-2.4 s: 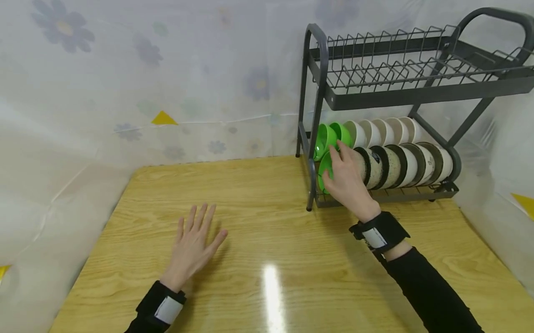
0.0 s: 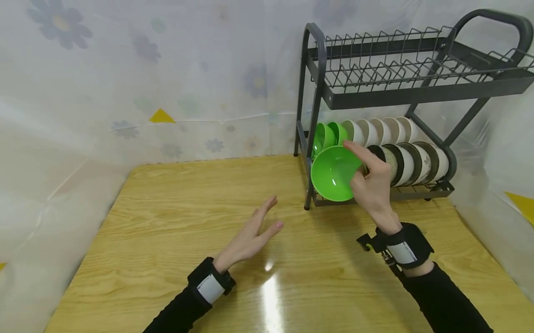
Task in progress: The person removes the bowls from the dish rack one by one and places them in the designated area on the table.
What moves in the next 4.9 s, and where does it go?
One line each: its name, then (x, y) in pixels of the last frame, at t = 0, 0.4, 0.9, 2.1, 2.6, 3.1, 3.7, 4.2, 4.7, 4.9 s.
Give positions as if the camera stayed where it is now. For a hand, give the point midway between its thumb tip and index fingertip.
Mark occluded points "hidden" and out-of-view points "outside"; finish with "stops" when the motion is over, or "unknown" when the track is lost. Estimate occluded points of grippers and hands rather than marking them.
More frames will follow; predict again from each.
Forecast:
green plastic bowl: (335, 174) (317, 197) (294, 214) (259, 186) (254, 167) stops
left hand: (281, 208) (282, 204) (278, 202) (247, 187) (243, 175) (247, 172) (249, 169) (240, 163) (243, 172) (244, 175)
right hand: (358, 155) (336, 177) (310, 194) (301, 202) (305, 207) (307, 207) (308, 206) (324, 186) (335, 148) (336, 140)

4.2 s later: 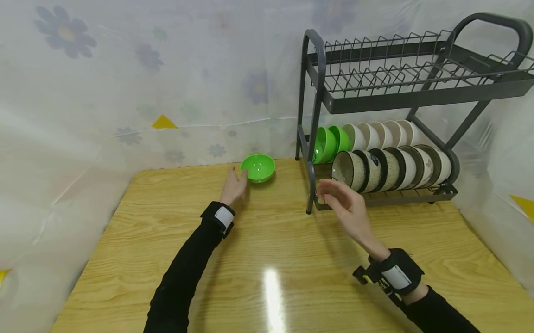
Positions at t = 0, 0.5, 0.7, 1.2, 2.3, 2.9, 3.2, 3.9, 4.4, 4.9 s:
left hand: (241, 168) (244, 177) (245, 179) (247, 183) (249, 188) (251, 190) (250, 191) stops
right hand: (325, 189) (336, 152) (337, 143) (334, 128) (328, 134) (325, 139) (323, 134) (318, 131) (322, 129) (328, 134)

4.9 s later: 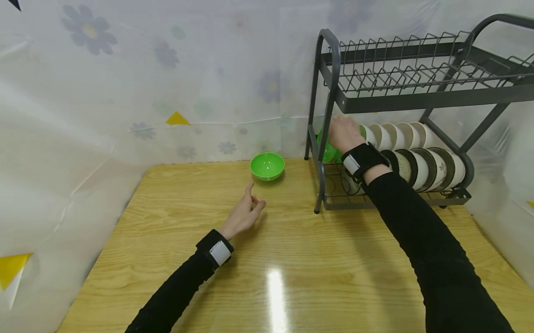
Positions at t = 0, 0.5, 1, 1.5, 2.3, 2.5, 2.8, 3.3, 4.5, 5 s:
green plastic bowl: (328, 145) (334, 144) (339, 141) (347, 146) (338, 196) (327, 206) (316, 211) (305, 214) (276, 176) (271, 163)
left hand: (261, 191) (261, 191) (264, 190) (271, 190) (302, 212) (303, 224) (299, 234) (290, 232) (269, 194) (269, 177)
right hand: (339, 133) (344, 135) (353, 133) (366, 132) (353, 179) (341, 190) (329, 197) (318, 201) (322, 203) (321, 205)

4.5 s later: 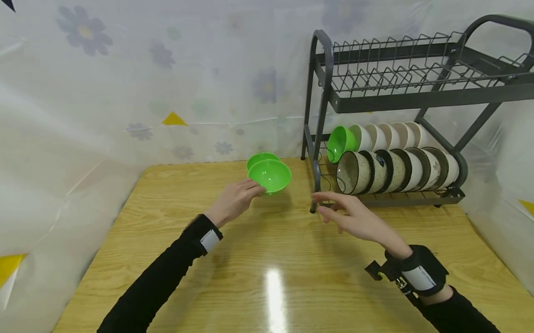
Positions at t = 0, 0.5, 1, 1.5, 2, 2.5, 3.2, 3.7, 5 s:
green plastic bowl: (271, 177) (266, 163) stops
left hand: (265, 194) (265, 178) (265, 172) (267, 175) (269, 174) (271, 182) (272, 193) unknown
right hand: (317, 203) (316, 205) (331, 195) (326, 190) (333, 183) (344, 160) (345, 141) stops

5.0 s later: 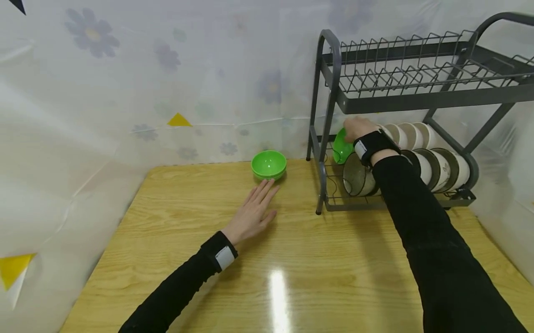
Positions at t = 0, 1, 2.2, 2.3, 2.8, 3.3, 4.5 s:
green plastic bowl: (341, 146) (342, 146) (347, 133) (348, 133) (355, 131) (359, 132) (330, 190)
left hand: (279, 199) (277, 198) (278, 198) (279, 198) (280, 198) (283, 200) (300, 205)
right hand: (351, 138) (352, 130) (367, 125) (369, 126) (378, 115) (383, 118) (350, 175)

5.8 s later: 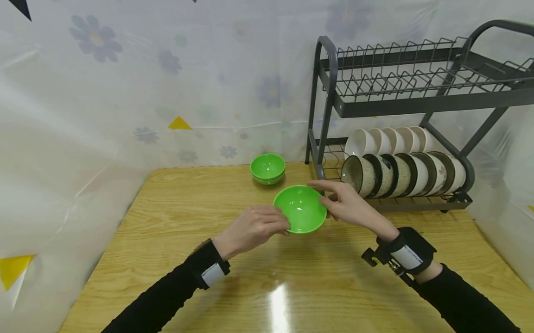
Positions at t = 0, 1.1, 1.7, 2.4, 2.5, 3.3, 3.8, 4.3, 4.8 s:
green plastic bowl: (300, 209) (278, 176) (274, 163) (268, 157) (268, 158) (267, 164) stops
left hand: (292, 233) (275, 198) (273, 182) (272, 175) (272, 175) (272, 179) (277, 175) (276, 181) (273, 184)
right hand: (316, 191) (330, 202) (337, 206) (341, 207) (341, 208) (340, 210) (341, 210) (348, 206) (361, 195)

